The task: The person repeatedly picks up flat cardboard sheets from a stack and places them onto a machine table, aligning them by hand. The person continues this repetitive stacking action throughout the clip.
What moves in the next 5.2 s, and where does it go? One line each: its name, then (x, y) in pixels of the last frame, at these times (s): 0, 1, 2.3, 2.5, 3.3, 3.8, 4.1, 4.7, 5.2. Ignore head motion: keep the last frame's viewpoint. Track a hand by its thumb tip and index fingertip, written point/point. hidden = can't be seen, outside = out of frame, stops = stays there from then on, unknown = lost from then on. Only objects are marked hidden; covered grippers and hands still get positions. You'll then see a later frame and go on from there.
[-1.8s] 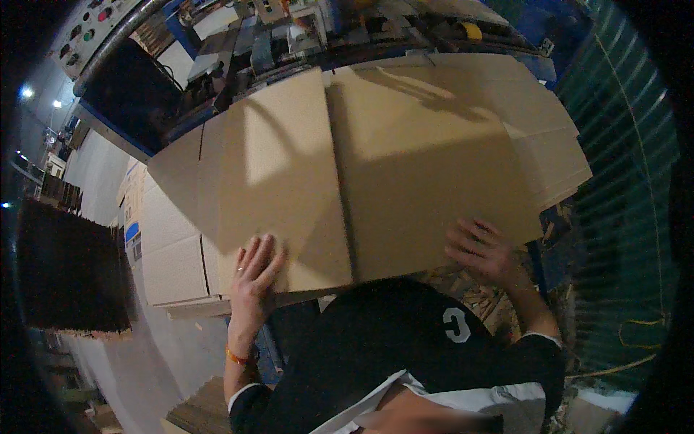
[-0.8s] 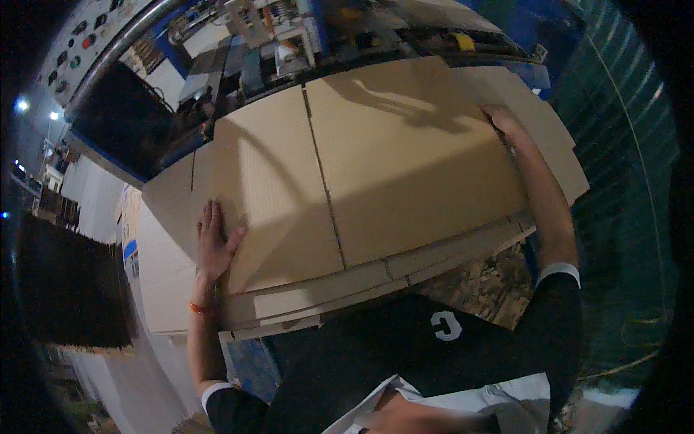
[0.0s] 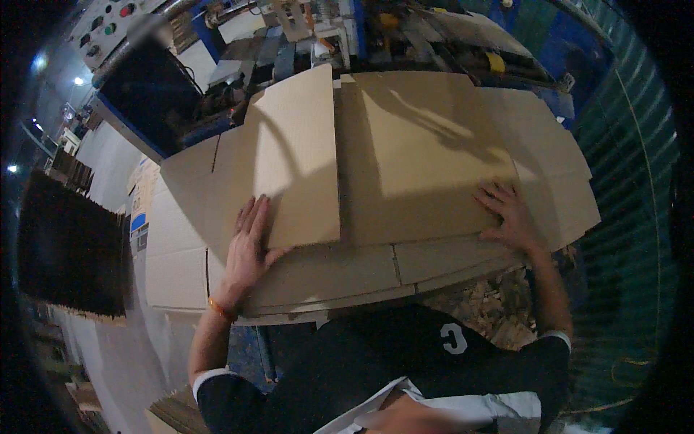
flat brown cardboard sheet: (363, 157) (322, 73) hidden hidden hidden hidden hidden hidden hidden
flat brown cardboard sheet: (358, 264) (358, 264) (245, 269) (274, 284) (359, 204) (385, 127) (380, 107) hidden hidden
flat brown cardboard sheet: hidden hidden hidden hidden (375, 203) (375, 203) (375, 203) (381, 187) (375, 210)
left hand: (285, 246)/(268, 198) (259, 166)/(225, 163) (181, 279)/(170, 286) (170, 281)/(163, 270) (275, 281)/(286, 255) (270, 164)/(278, 138) (266, 144)/(260, 115) (179, 273)/(164, 268) (141, 272)/(139, 270)
right hand: (481, 239)/(479, 195) (459, 136)/(454, 121) (526, 154)/(523, 150) (607, 196)/(602, 187) (459, 270)/(456, 235) (439, 164)/(436, 134) (424, 135)/(426, 121) (574, 202)/(585, 215) (610, 187)/(612, 180)

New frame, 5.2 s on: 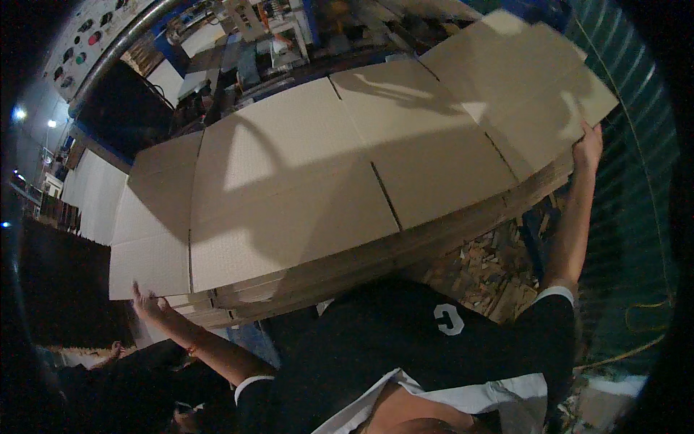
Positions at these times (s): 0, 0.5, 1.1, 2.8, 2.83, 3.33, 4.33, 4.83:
flat brown cardboard sheet: (342, 163) (345, 180) (329, 99) hidden hidden hidden hidden hidden
flat brown cardboard sheet: hidden hidden (351, 178) (347, 201) (346, 192) (337, 151) hidden hidden
flat brown cardboard sheet: hidden hidden hidden hidden hidden (353, 244) (340, 169) (331, 150)
left hand: (133, 285)/(132, 284) (277, 282)/(284, 255) (267, 151)/(270, 122) (226, 292)/(217, 270) (239, 291)/(234, 269) (268, 242)/(273, 213) (178, 285)/(160, 301) (139, 296)/(137, 291)
right hand: (584, 113)/(585, 107) (427, 256)/(413, 246) (397, 131)/(390, 102) (480, 248)/(482, 226) (474, 252)/(470, 233) (451, 202)/(440, 173) (529, 169)/(547, 161) (570, 125)/(573, 117)

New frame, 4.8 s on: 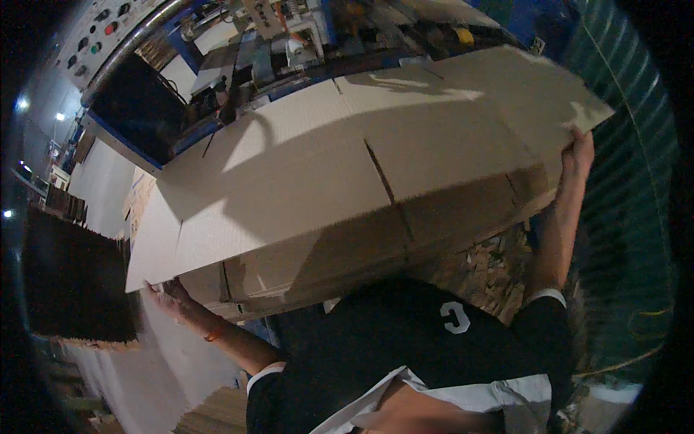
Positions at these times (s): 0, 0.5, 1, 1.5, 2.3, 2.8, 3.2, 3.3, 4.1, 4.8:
flat brown cardboard sheet: (347, 141) (347, 179) (346, 145) (337, 87) hidden hidden hidden hidden hidden hidden
flat brown cardboard sheet: hidden hidden (362, 244) (362, 244) (377, 161) (368, 183) (363, 179) (362, 177) (324, 71) hidden
flat brown cardboard sheet: hidden hidden hidden hidden hidden hidden hidden hidden (332, 178) (314, 180)
left hand: (146, 285)/(145, 280) (260, 281)/(259, 258) (267, 245)/(277, 214) (253, 131)/(253, 111) (162, 295)/(154, 300) (163, 289)/(153, 281) (290, 278)/(300, 252) (288, 273)/(298, 246) (275, 148)/(249, 118) (181, 280)/(163, 290)
right hand: (574, 126)/(576, 119) (471, 236)/(459, 227) (471, 195)/(463, 166) (418, 100)/(422, 88) (552, 155)/(568, 156) (579, 187)/(593, 169) (476, 243)/(462, 238) (476, 240)/(461, 229) (447, 115)/(443, 87) (540, 155)/(548, 144)

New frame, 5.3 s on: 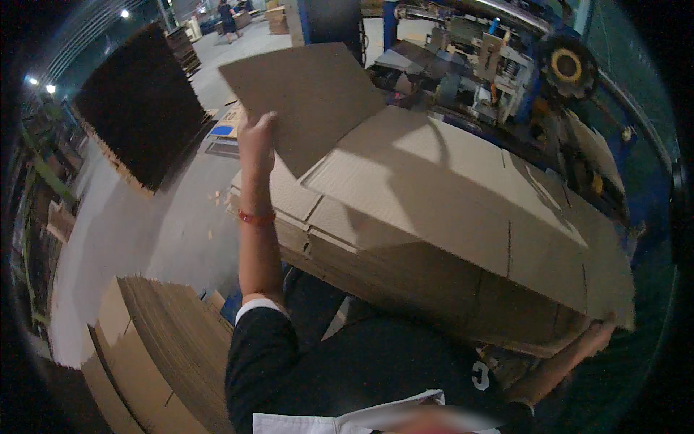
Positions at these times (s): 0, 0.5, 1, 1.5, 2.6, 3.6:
flat brown cardboard sheet: (455, 190) (462, 235) (477, 201) (501, 131) hidden hidden
flat brown cardboard sheet: hidden hidden (442, 273) (442, 273) (494, 220) (500, 163)
left hand: (271, 112)/(260, 102) (362, 256)/(388, 237) (392, 218)/(416, 204) (414, 153)/(415, 121) (242, 164)/(249, 160) (417, 174)/(436, 152)
right hand: (614, 313)/(612, 316) (513, 346)/(508, 330) (520, 301)/(529, 273) (540, 225)/(552, 206) (614, 324)/(626, 317) (539, 243)/(547, 221)

